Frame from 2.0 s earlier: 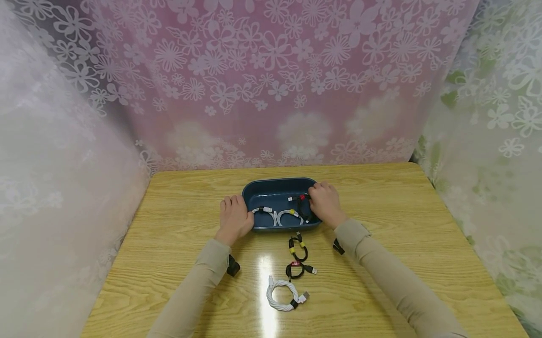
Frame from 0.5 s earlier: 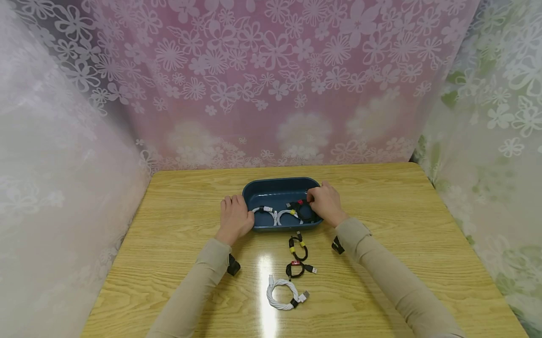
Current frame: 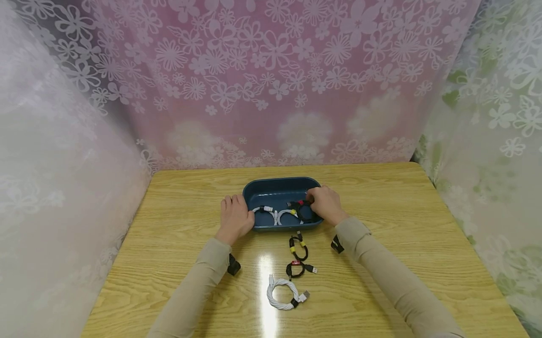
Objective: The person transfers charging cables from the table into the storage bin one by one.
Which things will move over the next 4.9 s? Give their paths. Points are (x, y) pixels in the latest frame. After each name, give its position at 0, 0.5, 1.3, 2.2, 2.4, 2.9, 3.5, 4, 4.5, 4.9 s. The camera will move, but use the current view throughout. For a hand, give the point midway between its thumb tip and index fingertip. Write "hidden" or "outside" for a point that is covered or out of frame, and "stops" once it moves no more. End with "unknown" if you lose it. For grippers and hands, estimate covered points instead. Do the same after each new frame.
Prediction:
right hand: (315, 203) (315, 202) (313, 203) (317, 198) (317, 200) (315, 214) (308, 237) (308, 242) stops

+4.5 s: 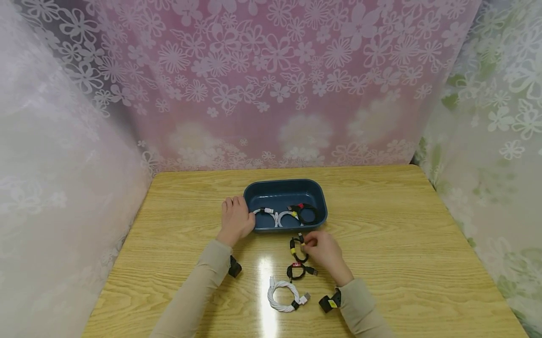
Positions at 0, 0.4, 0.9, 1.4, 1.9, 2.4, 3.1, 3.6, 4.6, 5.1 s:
black coiled cable with yellow ties: (298, 249) (298, 249) (296, 249) (297, 242) (301, 223) (303, 207) (305, 193) (299, 195) stops
right hand: (309, 246) (309, 245) (306, 244) (307, 237) (311, 219) (313, 203) (311, 188) (306, 191) stops

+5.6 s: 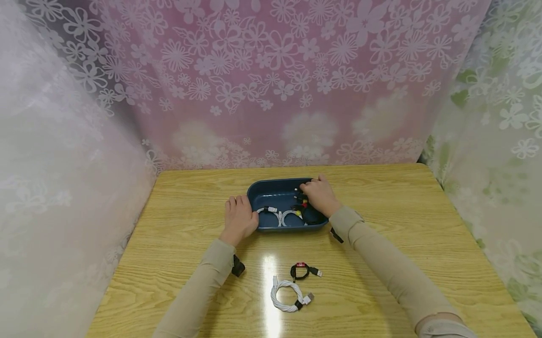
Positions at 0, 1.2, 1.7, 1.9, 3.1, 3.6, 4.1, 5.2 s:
right hand: (309, 191) (310, 190) (310, 191) (312, 191) (311, 199) (309, 213) (305, 234) (307, 263)

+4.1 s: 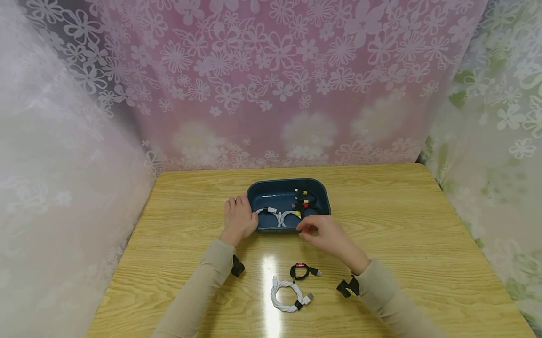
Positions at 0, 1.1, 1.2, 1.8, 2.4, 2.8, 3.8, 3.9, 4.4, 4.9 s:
small black coiled cable with pink-red tie: (301, 271) (299, 271) (299, 271) (299, 271) (297, 268) (295, 261) (287, 241) (287, 238) (285, 223) (280, 210)
right hand: (305, 234) (307, 263) (307, 263) (306, 265) (305, 262) (304, 255) (296, 235) (296, 233) (293, 219) (289, 205)

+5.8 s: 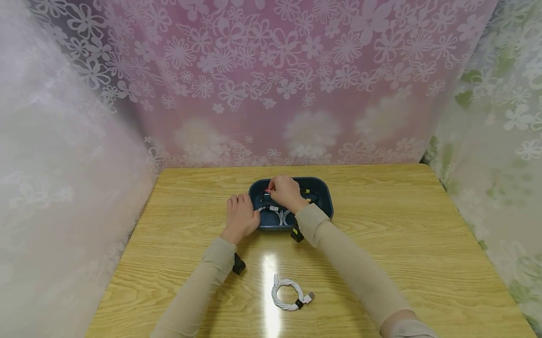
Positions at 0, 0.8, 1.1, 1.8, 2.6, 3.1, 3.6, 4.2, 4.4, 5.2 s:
right hand: (275, 191) (268, 194) (268, 194) (268, 195) (270, 195) (269, 192) (274, 190) (280, 204) (279, 217) (282, 279)

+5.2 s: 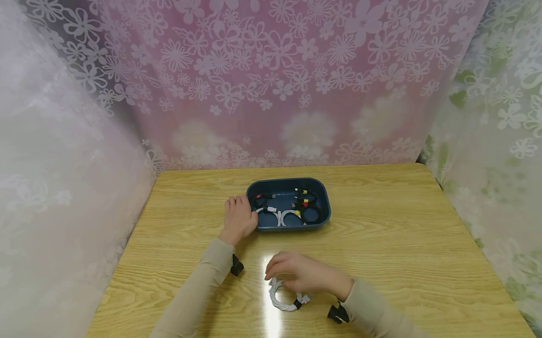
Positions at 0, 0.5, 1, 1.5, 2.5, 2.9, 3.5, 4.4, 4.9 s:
white coiled cable with black tie: (286, 296) (285, 297) (288, 298) (291, 296) (293, 292) (289, 282) (288, 253) (286, 205) (283, 195)
right hand: (280, 279) (282, 289) (284, 288) (286, 284) (295, 276) (294, 266) (299, 240) (300, 200) (298, 190)

